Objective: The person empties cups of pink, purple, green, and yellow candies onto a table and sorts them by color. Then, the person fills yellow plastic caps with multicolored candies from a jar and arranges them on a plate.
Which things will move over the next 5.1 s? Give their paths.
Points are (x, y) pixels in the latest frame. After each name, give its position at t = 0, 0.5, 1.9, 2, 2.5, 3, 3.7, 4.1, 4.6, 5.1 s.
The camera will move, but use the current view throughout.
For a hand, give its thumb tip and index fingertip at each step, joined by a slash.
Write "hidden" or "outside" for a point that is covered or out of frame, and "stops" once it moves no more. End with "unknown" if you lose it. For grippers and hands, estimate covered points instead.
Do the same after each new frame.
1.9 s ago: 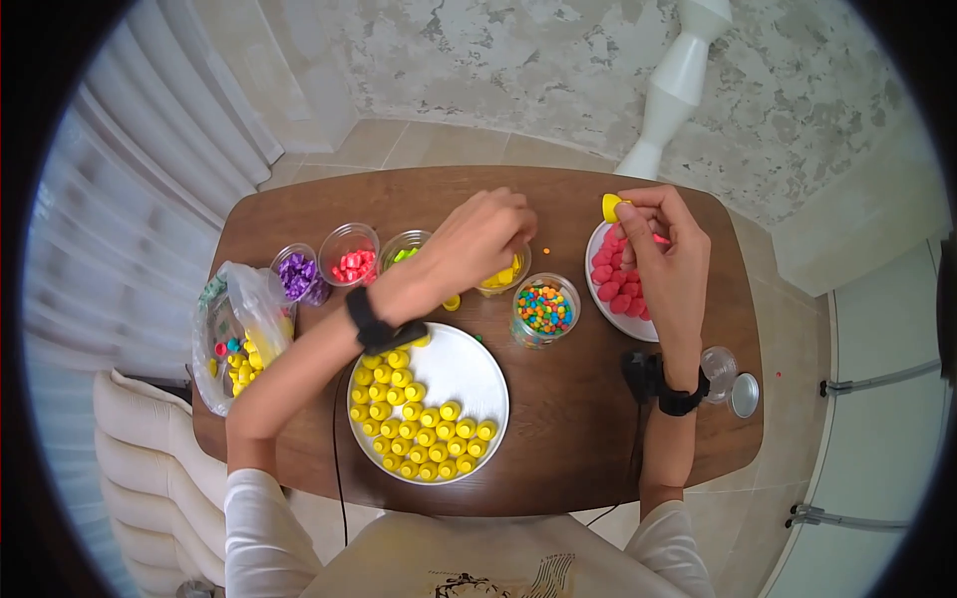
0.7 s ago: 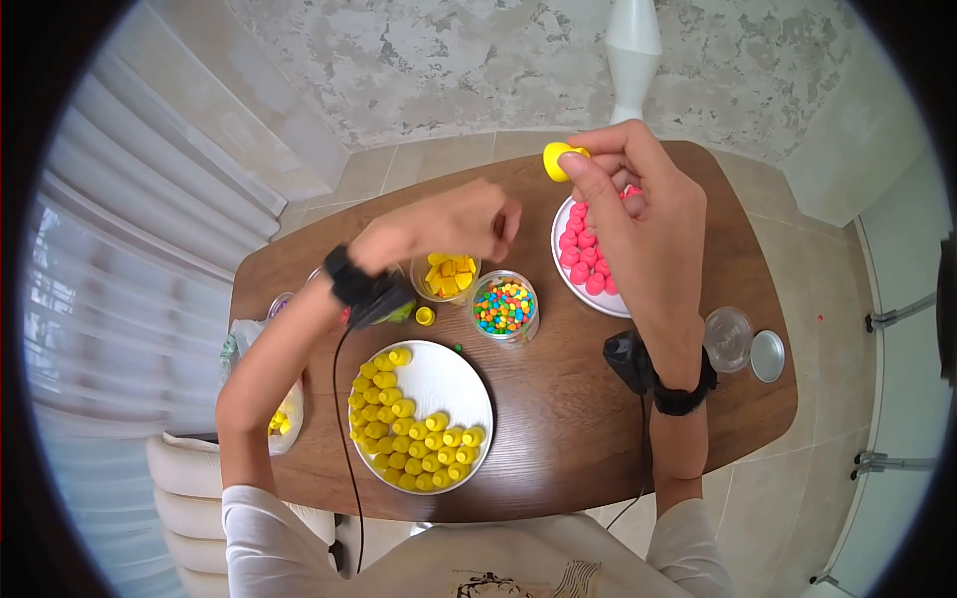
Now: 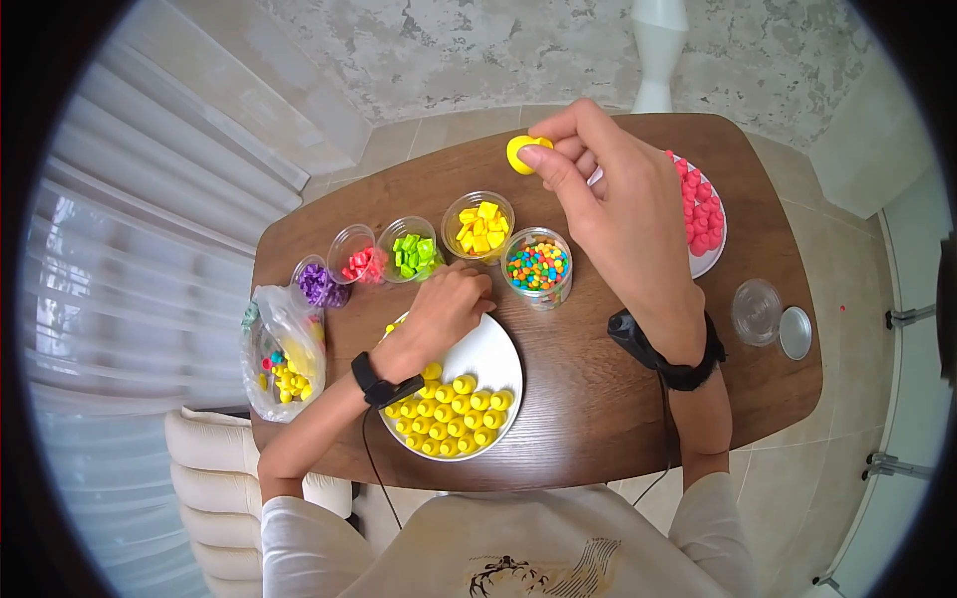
yellow capsule cap: (523, 154) (519, 158) (478, 193) (475, 197) (416, 285) (324, 338) hidden hidden hidden hidden
yellow capsule body: hidden hidden hidden hidden (440, 284) (356, 325) hidden hidden hidden hidden
yellow plastic capsule: (427, 317) (427, 317) (427, 317) (427, 317) (427, 317) (427, 317) (430, 320) (477, 264) (558, 248) (552, 241)
left hand: (486, 304)/(482, 297) (489, 306)/(486, 300) (453, 284)/(452, 288) (454, 286)/(452, 290) (423, 307)/(413, 305) (330, 352)/(319, 331) (265, 353)/(255, 339) (314, 293)/(305, 272) (420, 260)/(421, 251) (401, 253)/(404, 243)
right hand: (529, 153)/(545, 144) (523, 160)/(538, 147) (483, 191)/(503, 186) (480, 198)/(499, 190) (418, 281)/(426, 273) (389, 348)/(391, 325) (426, 336)/(419, 314) (440, 287)/(453, 270) (535, 248)/(531, 244) (526, 241)/(537, 242)

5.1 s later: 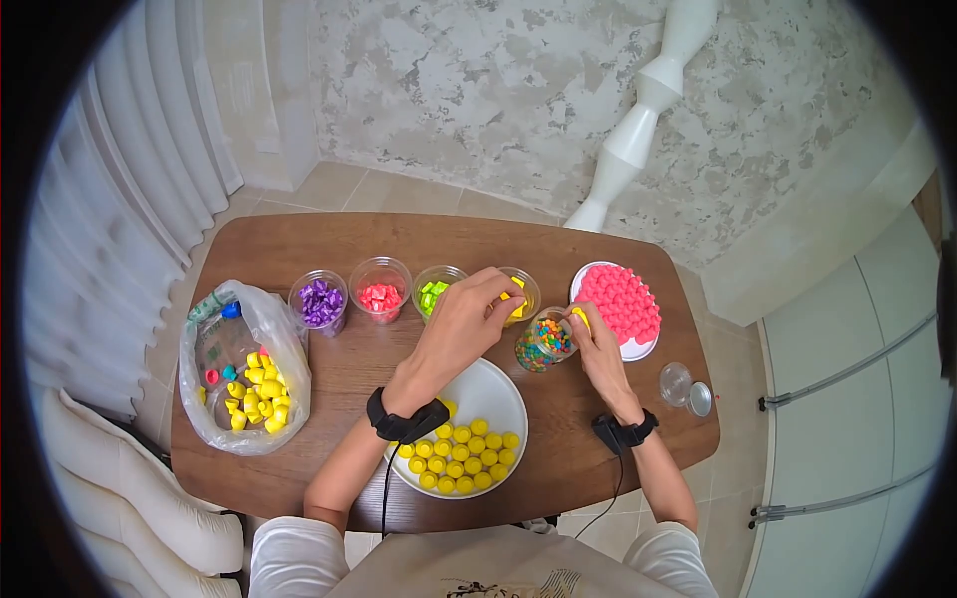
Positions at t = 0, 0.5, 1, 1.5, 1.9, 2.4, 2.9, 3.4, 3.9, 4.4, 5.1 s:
yellow plastic capsule: (580, 318) (566, 324) (584, 315) (557, 339) (526, 360) (250, 383) hidden hidden hidden hidden hidden
yellow capsule cap: (510, 440) (510, 440) (510, 440) (510, 440) (510, 440) (507, 439) (517, 400) (531, 392) (569, 380) (554, 385) (261, 366)
yellow capsule body: hidden hidden hidden hidden hidden hidden (512, 409) (527, 392) (539, 389) (552, 385) (262, 376)
left hand: (515, 301)/(514, 294) (512, 302)/(510, 295) (541, 320)/(535, 299) (563, 356)/(556, 326) (541, 385)/(543, 350) (263, 392)/(252, 377) (500, 426)/(499, 391) (530, 408)/(530, 387) (554, 330)/(569, 314) (556, 400)/(558, 366) (274, 375)/(255, 361)
right hand: (574, 315)/(570, 317) (557, 330)/(555, 314) (580, 285)/(561, 322) (571, 299)/(544, 342) (540, 328)/(511, 352) (510, 447)/(513, 432) (521, 406)/(521, 403) (551, 389)/(541, 393) (588, 377)/(579, 378) (576, 388)/(574, 384) (519, 445)/(526, 433)

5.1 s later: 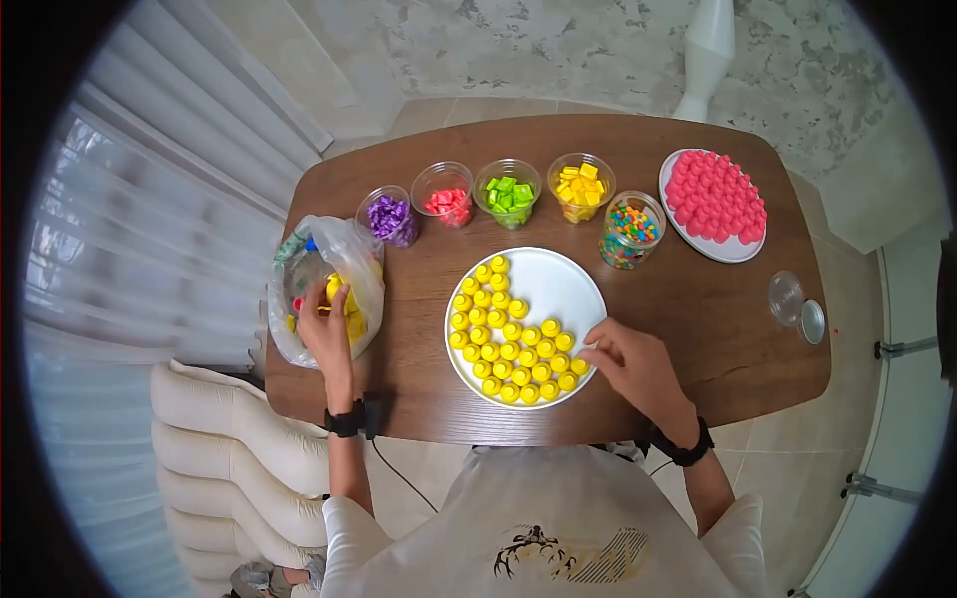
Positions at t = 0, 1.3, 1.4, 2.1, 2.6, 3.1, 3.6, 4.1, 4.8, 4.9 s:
yellow capsule cap: (579, 366) (660, 295) (658, 300) (592, 317) (334, 279) hidden hidden hidden hidden hidden
yellow capsule body: hidden hidden hidden (579, 320) (327, 287) hidden hidden hidden hidden hidden
yellow capsule cap: (567, 381) (567, 381) (567, 381) (567, 381) (566, 381) (593, 349) (651, 317) (661, 323) (537, 326) (422, 288)
yellow capsule body: hidden hidden hidden hidden hidden (579, 353) (611, 279) (641, 227) (522, 329) (408, 291)
left hand: (343, 290)/(327, 280) (635, 222)/(651, 212) (634, 218)/(646, 210) (590, 341)/(591, 304) (335, 286)/(325, 284) (552, 359)/(552, 333) (618, 300)/(621, 268) (642, 248)/(647, 214) (534, 349)/(528, 317) (430, 301)/(413, 290)
right hand: (587, 351)/(596, 337) (679, 290)/(672, 298) (679, 293)/(672, 300) (600, 316)/(605, 316) (567, 377)/(578, 363) (597, 351)/(604, 343) (672, 313)/(659, 316) (678, 324)/(674, 324) (564, 346)/(565, 331) (580, 336)/(580, 320)

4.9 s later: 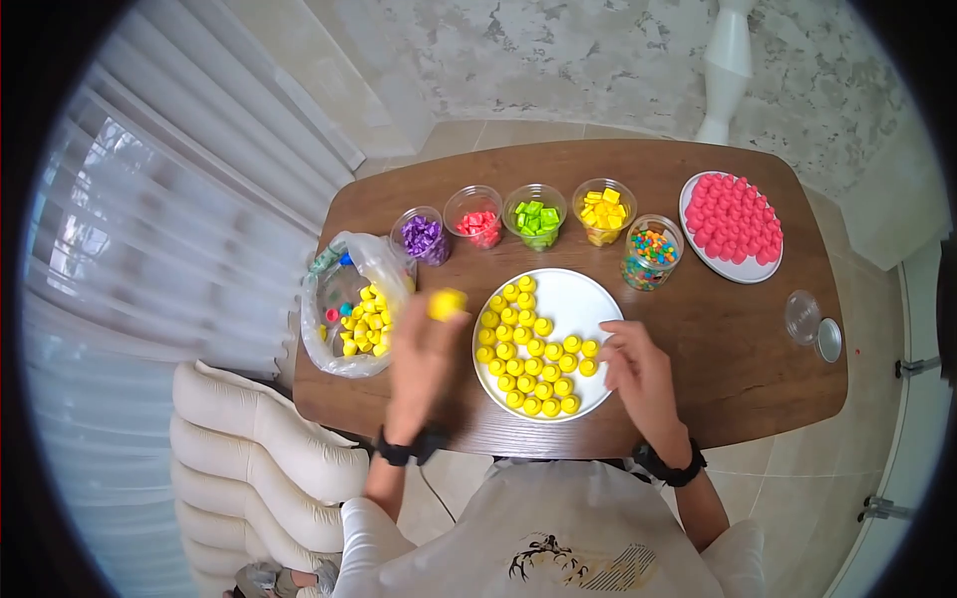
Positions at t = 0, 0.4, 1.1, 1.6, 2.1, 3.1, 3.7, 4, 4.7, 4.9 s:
yellow capsule cap: (588, 366) (587, 367) (640, 336) (716, 302) (653, 326) hidden hidden hidden hidden hidden
yellow capsule cap: (589, 348) (589, 348) hidden hidden hidden (595, 341) (633, 332) (685, 330) (639, 347) (618, 351)
yellow capsule body: hidden hidden hidden hidden hidden hidden (615, 336) (618, 338) (626, 346) (605, 353)
left hand: (460, 315)/(444, 304) (368, 302)/(351, 288) (630, 360)/(633, 331) (652, 242)/(668, 224) (642, 352)/(651, 306) (382, 307)/(361, 287) (624, 357)/(627, 327) (658, 246)/(671, 222) (635, 369)/(640, 333) (618, 373)/(622, 336)
right hand: (600, 352)/(600, 337) (586, 374)/(594, 363) (655, 329)/(650, 330) (734, 300)/(719, 301) (655, 325)/(660, 323) (594, 343)/(602, 337) (651, 324)/(641, 326) (702, 325)/(690, 325) (644, 346)/(650, 344) (620, 350)/(625, 344)

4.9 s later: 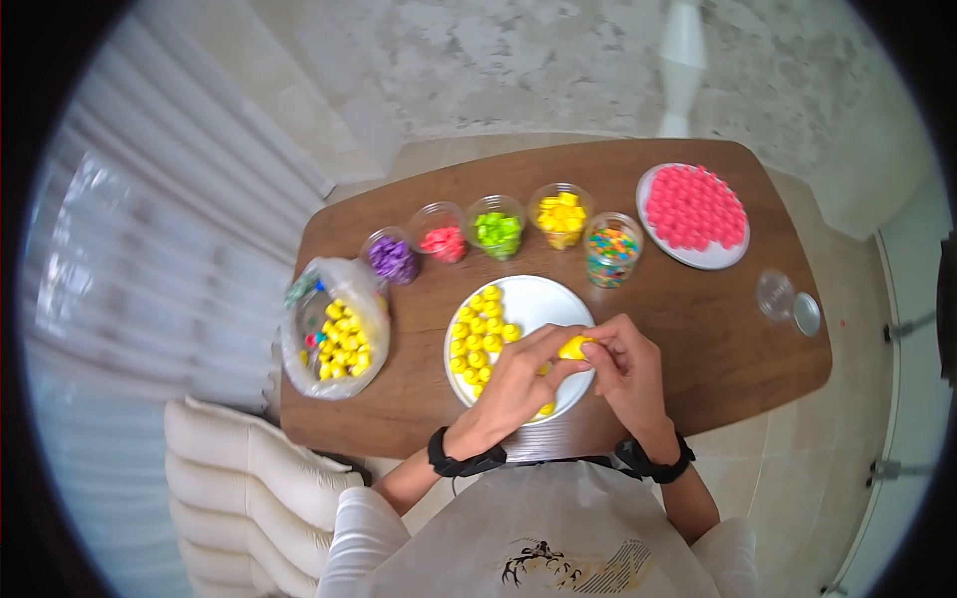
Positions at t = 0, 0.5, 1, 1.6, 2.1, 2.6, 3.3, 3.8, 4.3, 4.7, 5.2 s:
yellow capsule cap: (545, 404) (543, 403) (578, 359) (604, 324) (602, 336) (607, 342) (618, 338) (610, 340) (612, 340) (612, 338) (593, 321)
yellow capsule body: hidden hidden (567, 363) (569, 334) (569, 334) (569, 334) (569, 334) (569, 334) (569, 334) (576, 329) (586, 322)
left hand: (584, 368)/(584, 332) (348, 342)/(334, 329) (521, 364)/(522, 340) (546, 321)/(548, 308) (564, 368)/(573, 359) (566, 369)/(573, 363) (577, 354)/(581, 352) (550, 395)/(564, 388) (597, 260)/(600, 247) (579, 346)/(581, 322) (599, 333)/(601, 309)
right hand: (583, 346)/(588, 339) (540, 409)/(550, 395) (579, 358)/(583, 356) (614, 319)/(613, 320) (611, 331)/(613, 334) (618, 338)/(618, 341) (634, 329)/(628, 337) (624, 332)/(621, 337) (625, 331)/(622, 336) (623, 330)/(619, 336) (606, 313)/(601, 316)

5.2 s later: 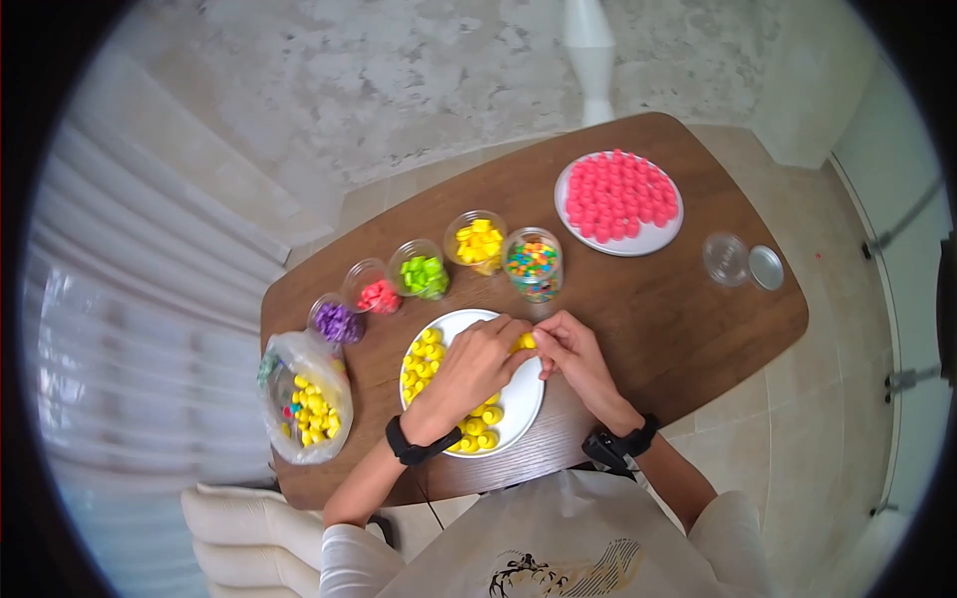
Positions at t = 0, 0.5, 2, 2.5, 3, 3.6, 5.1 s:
yellow capsule cap: (528, 341) (318, 354) hidden hidden hidden hidden hidden
yellow capsule body: (517, 345) (316, 358) hidden hidden hidden hidden hidden
yellow capsule cap: (486, 376) (486, 376) (499, 333) (527, 329) (561, 318) (521, 347) hidden
yellow capsule body: hidden hidden (481, 347) (508, 335) (520, 255) (499, 357) hidden
yellow capsule cap: (489, 396) (489, 396) (489, 396) (489, 396) (489, 396) hidden (544, 337)
left hand: (530, 355)/(527, 330) (323, 363)/(311, 354) (481, 374)/(474, 349) (517, 352)/(511, 323) (514, 270)/(526, 246) (505, 370)/(502, 341) (522, 357)/(517, 327)
right hand: (535, 332)/(533, 335) (536, 336)/(531, 345) (491, 357)/(482, 339) (528, 325)/(524, 327) (567, 311)/(561, 313) (511, 350)/(516, 342) (554, 323)/(548, 335)

